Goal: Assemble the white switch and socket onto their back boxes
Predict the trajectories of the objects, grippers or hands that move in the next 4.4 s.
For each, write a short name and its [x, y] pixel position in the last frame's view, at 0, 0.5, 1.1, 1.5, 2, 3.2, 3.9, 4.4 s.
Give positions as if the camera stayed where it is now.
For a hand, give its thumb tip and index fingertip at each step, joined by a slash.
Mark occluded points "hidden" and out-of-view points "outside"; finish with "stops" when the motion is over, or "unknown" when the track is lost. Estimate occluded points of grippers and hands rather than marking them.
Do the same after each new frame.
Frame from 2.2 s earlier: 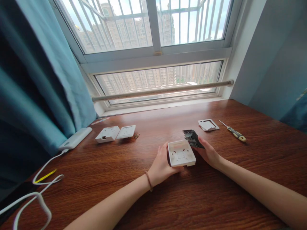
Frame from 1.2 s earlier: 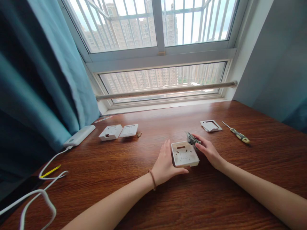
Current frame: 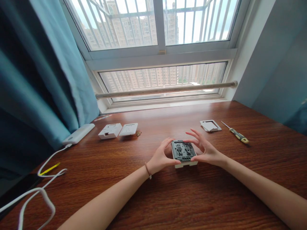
small metal screw: hidden hidden hidden hidden hidden hidden [163, 136] [177, 147]
left hand: [180, 164]/[176, 140] [182, 168]/[179, 142] [181, 166]/[178, 141] [181, 165]/[177, 141] [182, 166]/[177, 141] [141, 132]/[143, 134] [165, 138]/[165, 137] [179, 147]/[179, 145]
right hand: [194, 162]/[192, 130] [195, 163]/[189, 134] [197, 163]/[190, 132] [197, 164]/[189, 133] [198, 162]/[189, 136] [195, 152]/[190, 134] [195, 147]/[191, 134] [194, 148]/[189, 137]

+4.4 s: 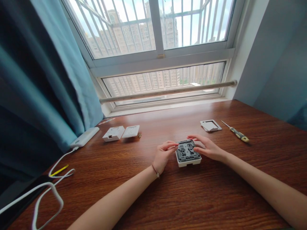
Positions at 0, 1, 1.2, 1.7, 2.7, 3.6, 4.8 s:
yellow and gray screwdriver: [237, 134] [221, 115] [215, 109] [188, 122] [182, 128] [176, 128] [177, 129]
left hand: [178, 147]/[179, 145] [180, 150]/[178, 141] [180, 150]/[178, 141] [180, 150]/[178, 143] [180, 151]/[178, 146] [180, 151]/[178, 145] [185, 165]/[181, 141]

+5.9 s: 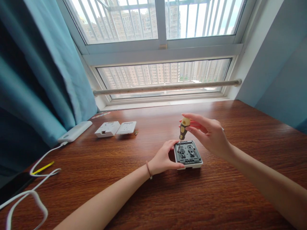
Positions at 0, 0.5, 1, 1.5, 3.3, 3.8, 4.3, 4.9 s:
yellow and gray screwdriver: [183, 132] [179, 130] [210, 129] [202, 151] hidden [208, 148] [208, 149] [236, 121]
right hand: [188, 128]/[184, 116] [175, 125]/[173, 115] [196, 118]/[189, 112] [198, 170]/[188, 143] unknown

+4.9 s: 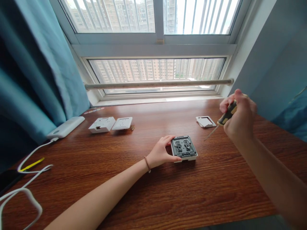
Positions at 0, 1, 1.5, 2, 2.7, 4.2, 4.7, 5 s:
yellow and gray screwdriver: [226, 116] [190, 125] [186, 123] [185, 124] [181, 124] [183, 125] [183, 126] [181, 124]
right hand: [232, 95]/[228, 109] [196, 111]/[192, 120] [182, 122]/[185, 119] [180, 123]/[183, 120] [178, 130]/[178, 114] [183, 122]/[180, 112] [180, 122]/[185, 113] [186, 117]/[178, 110]

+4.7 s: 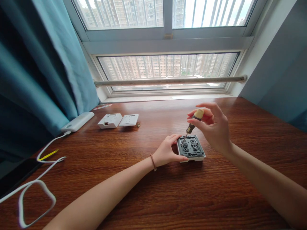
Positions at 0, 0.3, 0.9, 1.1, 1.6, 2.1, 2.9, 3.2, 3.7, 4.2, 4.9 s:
right hand: [190, 121]/[195, 111] [197, 116]/[188, 108] [198, 119]/[188, 111] [193, 118]/[191, 115] [195, 120]/[186, 107] [197, 118]/[186, 109] [198, 118]/[186, 111] [190, 122]/[188, 113] [190, 122]/[189, 111] [196, 116]/[188, 105] [196, 116]/[189, 108]

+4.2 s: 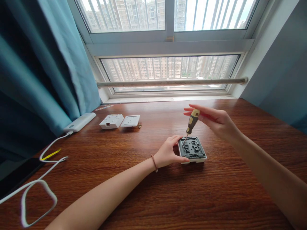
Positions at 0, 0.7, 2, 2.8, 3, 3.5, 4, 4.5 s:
white square back box: [192, 153] [193, 153] [193, 153] [193, 152] [193, 153] [194, 153] [195, 163] [195, 163]
yellow and gray screwdriver: [191, 123] [191, 124] [194, 128] [190, 127] [193, 125] [198, 121] [181, 147] [144, 122]
left hand: [189, 164]/[186, 136] [190, 163]/[186, 136] [190, 163]/[186, 137] [189, 163]/[187, 137] [189, 163]/[187, 137] [189, 164]/[186, 137] [195, 161]/[195, 158] [146, 126]/[142, 126]
right hand: [198, 118]/[190, 107] [198, 118]/[191, 109] [189, 126]/[198, 118] [189, 128]/[193, 119] [188, 124]/[201, 117] [198, 114]/[203, 105] [176, 139]/[185, 133] [191, 118]/[192, 119]

